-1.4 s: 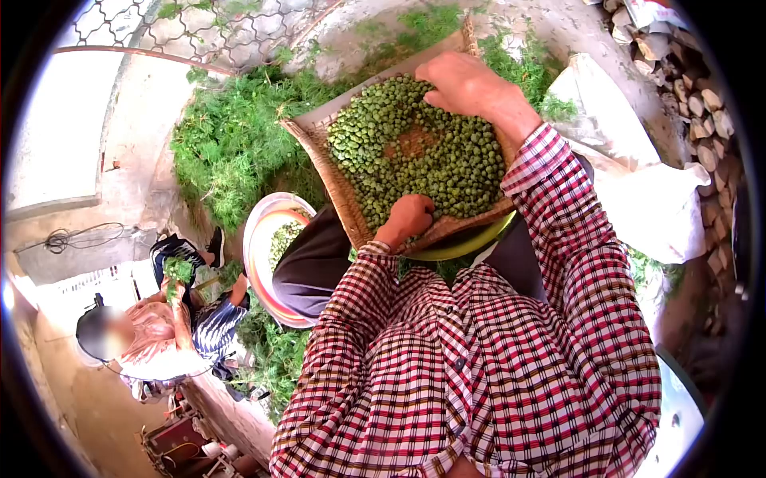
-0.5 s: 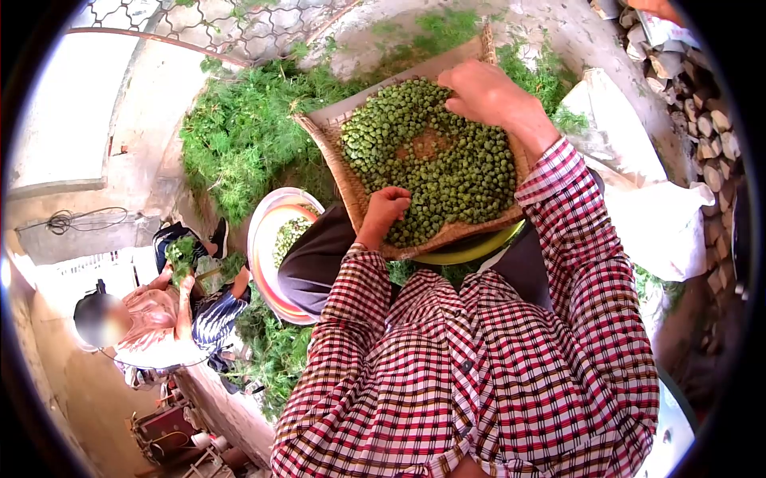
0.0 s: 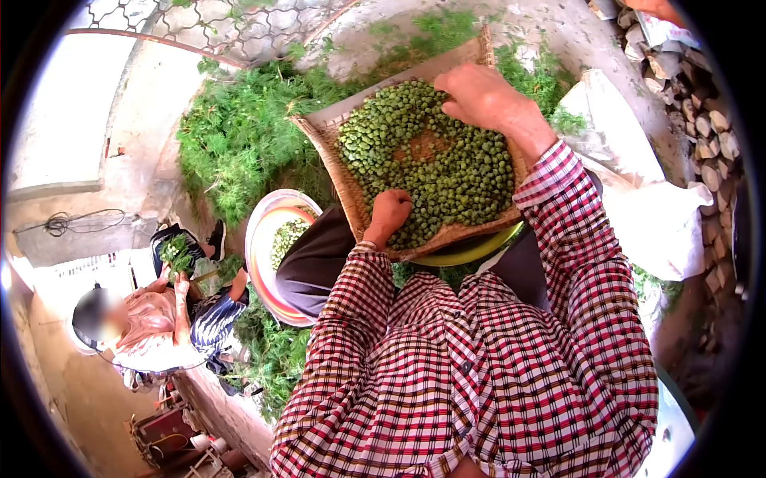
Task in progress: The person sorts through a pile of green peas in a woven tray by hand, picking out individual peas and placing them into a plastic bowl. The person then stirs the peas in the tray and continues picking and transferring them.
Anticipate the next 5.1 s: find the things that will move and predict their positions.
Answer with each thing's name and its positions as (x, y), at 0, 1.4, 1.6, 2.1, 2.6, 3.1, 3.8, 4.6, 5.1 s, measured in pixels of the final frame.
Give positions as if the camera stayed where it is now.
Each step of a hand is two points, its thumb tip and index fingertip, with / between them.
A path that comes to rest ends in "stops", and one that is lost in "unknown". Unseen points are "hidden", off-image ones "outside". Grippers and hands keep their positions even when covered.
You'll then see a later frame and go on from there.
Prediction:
left hand: (407, 203)/(409, 204) (420, 196)/(419, 192) (423, 197)/(423, 190) (406, 186)/(408, 188) (396, 193)/(399, 192) (405, 199)/(407, 196) (378, 186)/(381, 185) (403, 193)/(403, 195) (431, 176)/(431, 174)
right hand: (451, 104)/(445, 87) (445, 139)/(444, 127) (444, 133)/(442, 120) (440, 140)/(436, 126) (443, 136)/(440, 120) (441, 135)/(439, 122) (446, 129)/(447, 118) stops

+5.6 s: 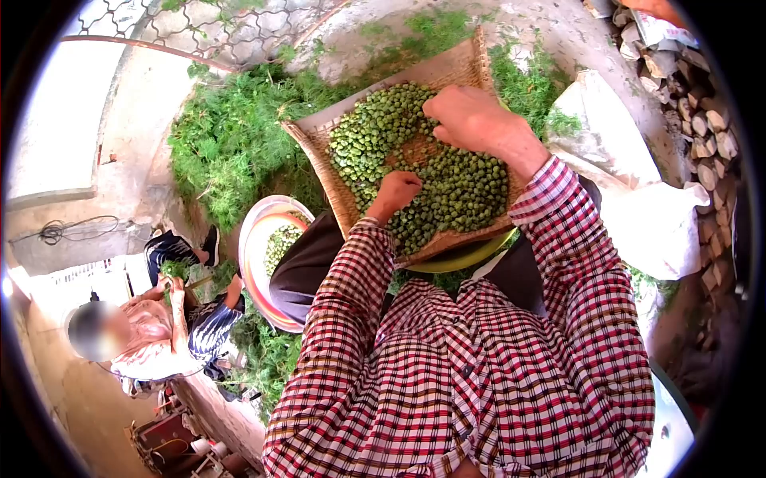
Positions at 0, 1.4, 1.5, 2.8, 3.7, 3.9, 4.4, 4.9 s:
left hand: (415, 186)/(419, 185) (402, 187)/(400, 189) (403, 180)/(403, 182) (335, 218)/(351, 207) (247, 227)/(268, 217) (235, 213)/(256, 201) (216, 174)/(234, 162) (208, 178)/(221, 166)
right hand: (443, 130)/(443, 119) (438, 145)/(435, 130) (419, 169)/(413, 154) unknown

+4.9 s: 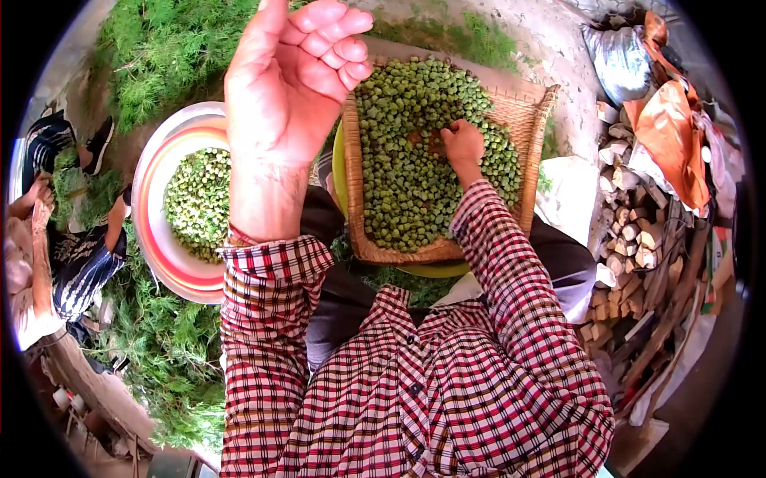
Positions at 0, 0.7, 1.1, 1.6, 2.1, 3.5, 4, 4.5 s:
left hand: (259, 7)/(336, 5) (238, 22)/(304, 20) (235, 21)/(298, 18) (237, 21)/(302, 16) (235, 24)/(306, 16) (247, 20)/(314, 18) (256, 19)/(326, 20) (283, 18)/(336, 32)
right hand: (444, 132)/(453, 132) (443, 133)/(458, 132) (469, 157)/(482, 146) (475, 157)/(472, 159) (461, 152)/(465, 149) (456, 153)/(470, 152) (455, 151)/(460, 151) (479, 164)/(476, 168)

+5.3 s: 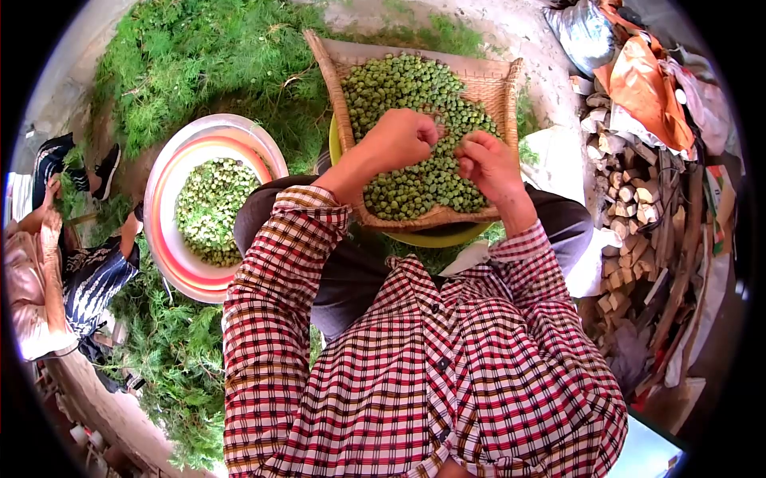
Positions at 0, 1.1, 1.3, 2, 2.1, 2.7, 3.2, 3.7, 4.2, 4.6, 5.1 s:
left hand: (426, 149)/(430, 141) (382, 66)/(388, 69) (385, 68)/(391, 73) (379, 73)/(385, 75) (380, 73)/(386, 75) (384, 77)/(389, 81) (409, 102)/(408, 104) (424, 177)/(425, 175) (312, 29)/(324, 26) (324, 28)/(338, 29) (344, 31)/(356, 34)
right hand: (464, 145)/(461, 149) (484, 142)/(489, 141) (484, 142)/(487, 143) (449, 131)/(451, 121) (449, 133)/(451, 123) (450, 128)/(457, 133) (451, 129)/(459, 140) (438, 200)/(442, 199) (420, 158)/(411, 124) (358, 105)/(358, 77) (414, 158)/(416, 146)

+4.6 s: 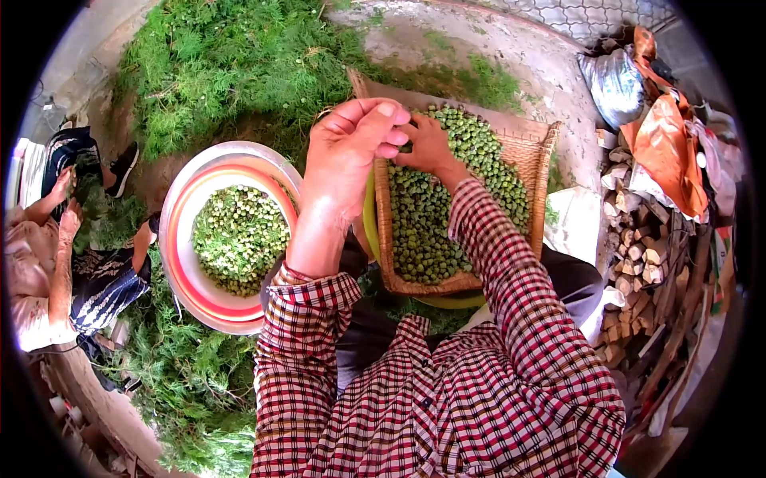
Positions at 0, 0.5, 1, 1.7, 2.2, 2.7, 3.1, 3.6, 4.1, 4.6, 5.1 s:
left hand: (388, 106)/(401, 106) (408, 113)/(418, 115) (407, 109)/(417, 113) (410, 116)/(416, 120) (414, 120)/(419, 124) (411, 124)/(418, 129) unknown
right hand: (395, 159)/(398, 128) (443, 221)/(446, 207) (430, 201)/(434, 174) (427, 238)/(435, 231) (486, 216)/(489, 205) (474, 178)/(470, 167) (469, 180)/(469, 175) (489, 179)/(490, 180) (470, 205)/(471, 207) (467, 222)/(468, 220) (475, 216)/(477, 217)

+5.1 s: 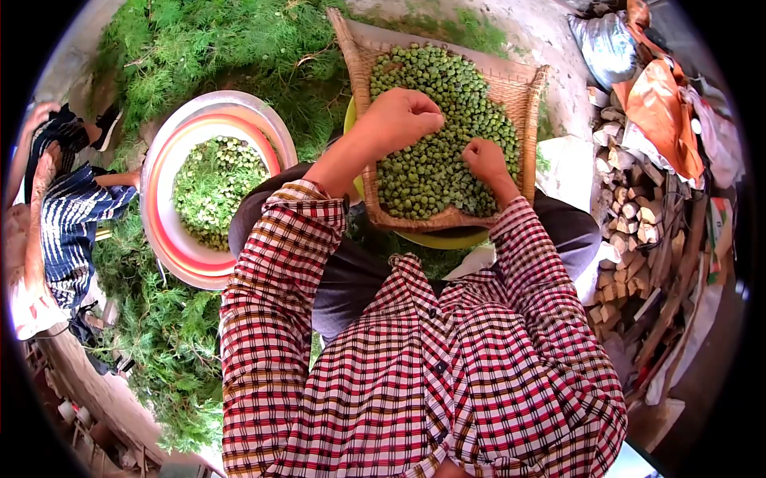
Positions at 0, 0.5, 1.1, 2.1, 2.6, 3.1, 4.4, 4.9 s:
left hand: (440, 121)/(436, 118) (438, 142)/(433, 128) (428, 147)/(429, 137) (455, 157)/(451, 154) (432, 173)/(439, 159) (437, 145)/(432, 130) (441, 132)/(436, 127) (423, 102)/(421, 100)
right hand: (465, 151)/(467, 154) (449, 141)/(448, 148) (454, 161)/(454, 154) (461, 153)/(458, 154) (465, 236)/(467, 231) (430, 183)/(427, 183) (459, 220)/(465, 217) (399, 203)/(384, 179)

